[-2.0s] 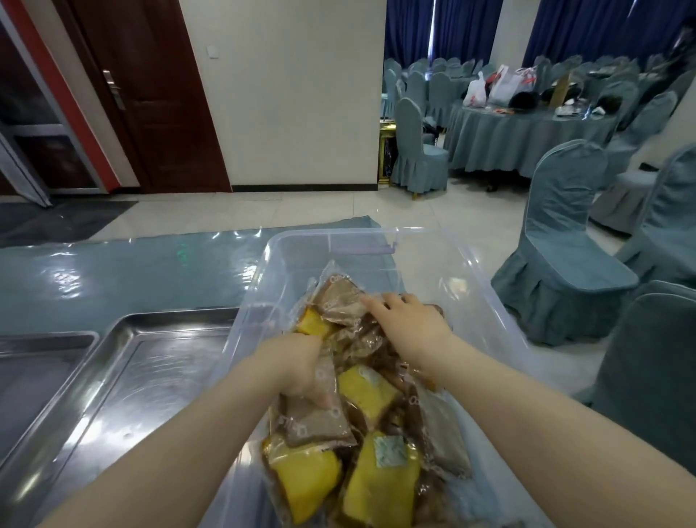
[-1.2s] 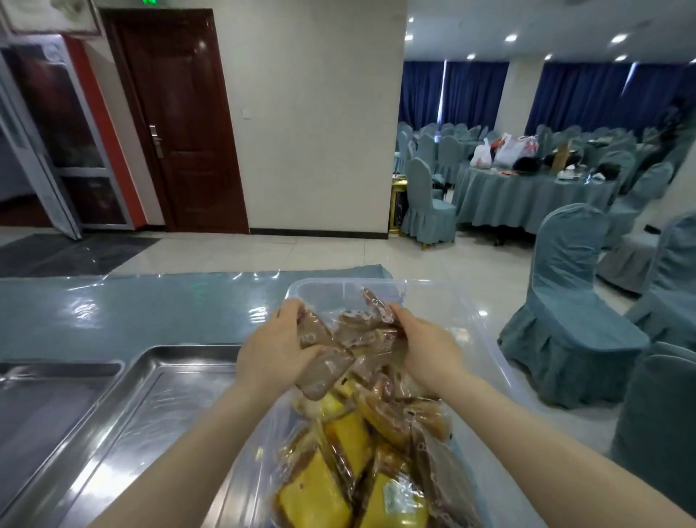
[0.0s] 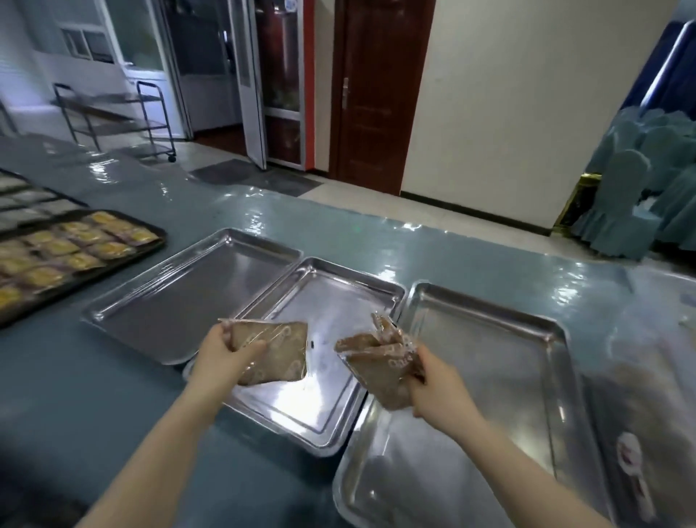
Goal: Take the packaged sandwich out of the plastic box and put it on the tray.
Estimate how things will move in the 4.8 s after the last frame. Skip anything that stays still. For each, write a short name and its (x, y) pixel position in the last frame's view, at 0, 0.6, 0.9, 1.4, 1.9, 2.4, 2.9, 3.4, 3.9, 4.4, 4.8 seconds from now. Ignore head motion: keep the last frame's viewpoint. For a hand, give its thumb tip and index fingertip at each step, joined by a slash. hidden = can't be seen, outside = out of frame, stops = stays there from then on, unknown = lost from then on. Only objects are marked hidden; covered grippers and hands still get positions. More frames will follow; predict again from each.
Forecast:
packaged brown sandwich: (270, 351) (271, 372) (269, 369) (250, 365) stops
bunch of packaged brown sandwiches: (381, 361) (326, 360) (324, 362) (326, 351) stops
left hand: (263, 345)/(247, 330) (256, 365)/(236, 355) (260, 366)/(252, 348) (404, 385)/(412, 361) outside outside outside outside outside outside outside
right hand: (413, 380)/(389, 339) (324, 360)/(341, 318) (319, 357)/(332, 320) (470, 407)/(465, 377) outside outside outside outside outside outside outside

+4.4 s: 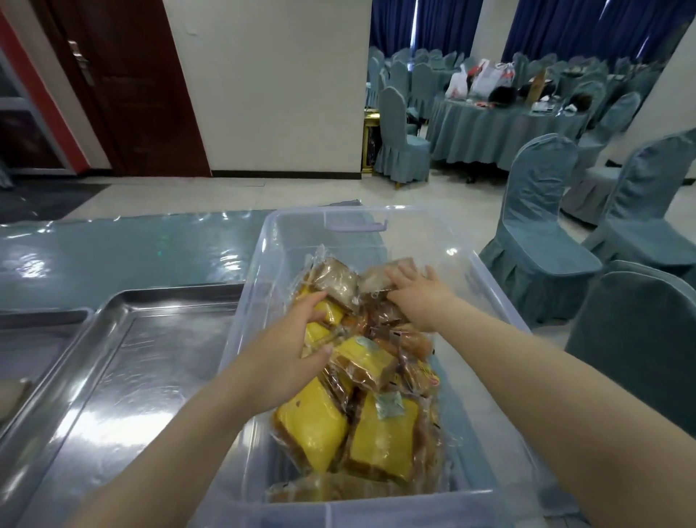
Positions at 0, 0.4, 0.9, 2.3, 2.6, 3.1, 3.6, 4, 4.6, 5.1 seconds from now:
packaged brown sandwich: (336, 280) (343, 279) (314, 277) (5, 270) outside outside outside outside outside hidden
bunch of packaged brown sandwiches: (386, 279) (375, 280) (368, 283) (149, 228) (8, 278) outside outside outside stops
left hand: (336, 342)/(329, 282) (360, 295)/(360, 243) (319, 306)/(336, 262) outside outside outside outside outside outside (205, 318)/(214, 286)
right hand: (404, 309)/(390, 294) (413, 322)/(380, 293) (402, 322)/(374, 284) (167, 299)/(93, 238) outside outside outside outside (26, 377)/(17, 363) (308, 336)/(297, 320)

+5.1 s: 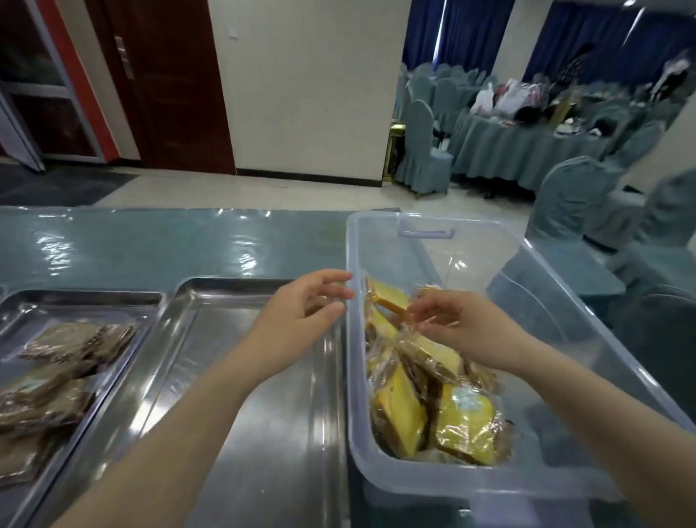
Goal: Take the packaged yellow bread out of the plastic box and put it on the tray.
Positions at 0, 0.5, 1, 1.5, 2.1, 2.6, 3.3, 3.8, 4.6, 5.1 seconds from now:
stack of packaged yellow bread: (398, 407) (398, 407) (399, 408) (397, 416) (398, 326) (395, 302) (384, 273) (259, 263) outside outside
bunch of packaged yellow bread: (465, 420) (465, 420) (469, 431) (459, 349) (450, 300) (433, 320) (456, 263) (336, 237) outside outside
left hand: (339, 305)/(353, 276) (410, 327)/(412, 286) (401, 371)/(392, 338) (403, 396)/(397, 337) (393, 310)/(399, 289) (394, 291)/(401, 270) (400, 273)/(397, 244) (226, 269)/(170, 231) outside outside
right hand: (416, 328)/(405, 313) (443, 375)/(406, 328) (457, 448)/(413, 374) (471, 378)/(416, 359) (462, 325)/(442, 290) (432, 362)/(419, 320) (484, 265)/(484, 231) (346, 254)/(351, 197) outside outside

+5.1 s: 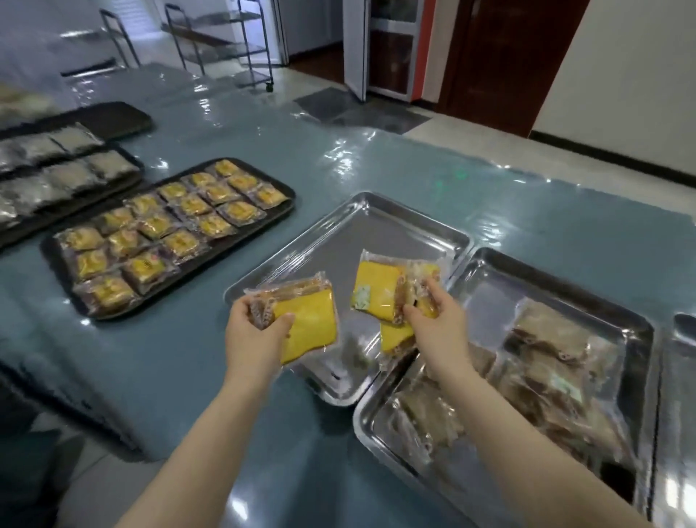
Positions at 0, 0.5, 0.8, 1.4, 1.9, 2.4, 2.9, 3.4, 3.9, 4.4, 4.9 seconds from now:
stack of packaged yellow bread: (301, 319) (307, 317) (305, 321) (316, 314) stops
bunch of packaged yellow bread: (394, 298) (367, 293) (366, 293) (369, 299) stops
left hand: (291, 313)/(272, 298) (311, 309)/(283, 290) (292, 311)/(255, 286) (393, 458)/(390, 412) outside unknown
right hand: (408, 304)/(427, 269) (350, 333)/(339, 292) (361, 319)/(349, 293) (526, 469)/(519, 436) unknown

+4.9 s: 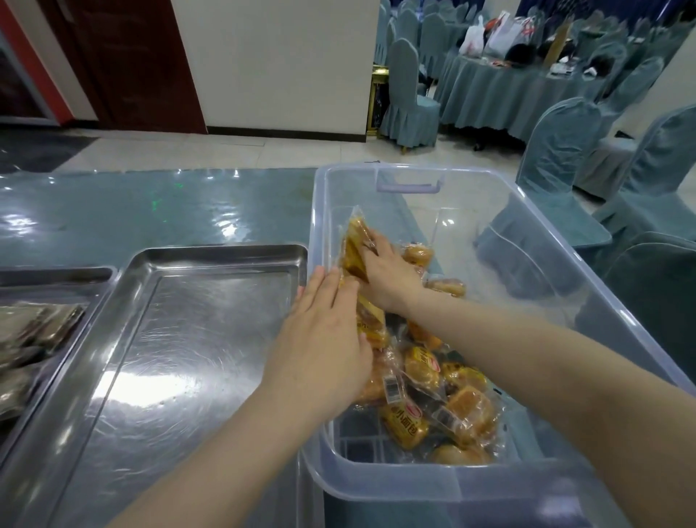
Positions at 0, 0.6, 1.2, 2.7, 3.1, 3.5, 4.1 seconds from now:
bunch of packaged yellow bread: (357, 248) (357, 247) (381, 234) outside outside outside outside
left hand: (367, 315)/(357, 253) (369, 324)/(363, 276) (374, 328)/(370, 282) outside outside outside outside
right hand: (351, 277)/(361, 242) (348, 286)/(355, 264) (399, 257)/(391, 260) outside outside outside outside

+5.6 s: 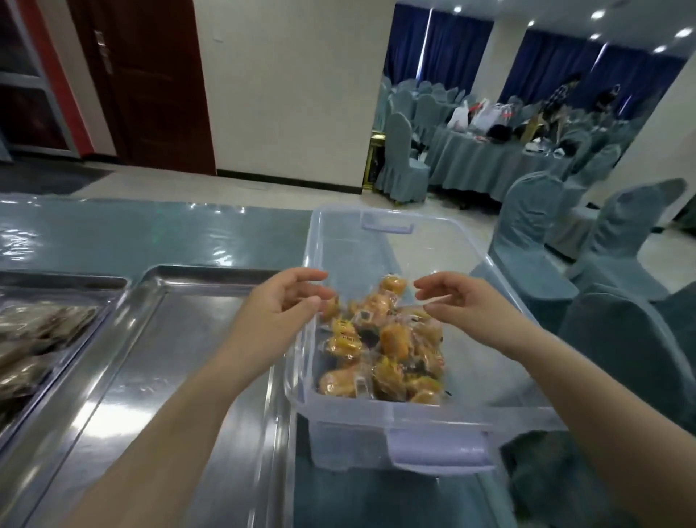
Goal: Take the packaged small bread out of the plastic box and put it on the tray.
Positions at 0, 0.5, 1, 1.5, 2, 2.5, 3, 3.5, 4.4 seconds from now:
packaged small bread bun: (388, 378) (388, 378) (388, 378) (388, 378) (388, 378) (390, 375) (382, 316) (380, 229) (43, 413)
handful of packaged small bread buns: (396, 341) (394, 338) (386, 339) (411, 324) (404, 330) (403, 331) (405, 327) (410, 285) (167, 394)
left hand: (319, 298)/(330, 274) (362, 328)/(363, 288) (361, 329)/(359, 290) (387, 316)/(379, 289) (373, 385)/(353, 333) (367, 370)/(371, 341) (363, 335)/(362, 329) (374, 252)/(363, 235) (94, 413)/(95, 405)
right hand: (421, 305)/(413, 285) (384, 361)/(386, 312) (391, 351)/(374, 340) (418, 348)/(397, 313) (419, 338)/(394, 321) (419, 343)/(394, 317) (410, 334)/(396, 318) (407, 300)/(400, 265) (133, 431)/(158, 364)

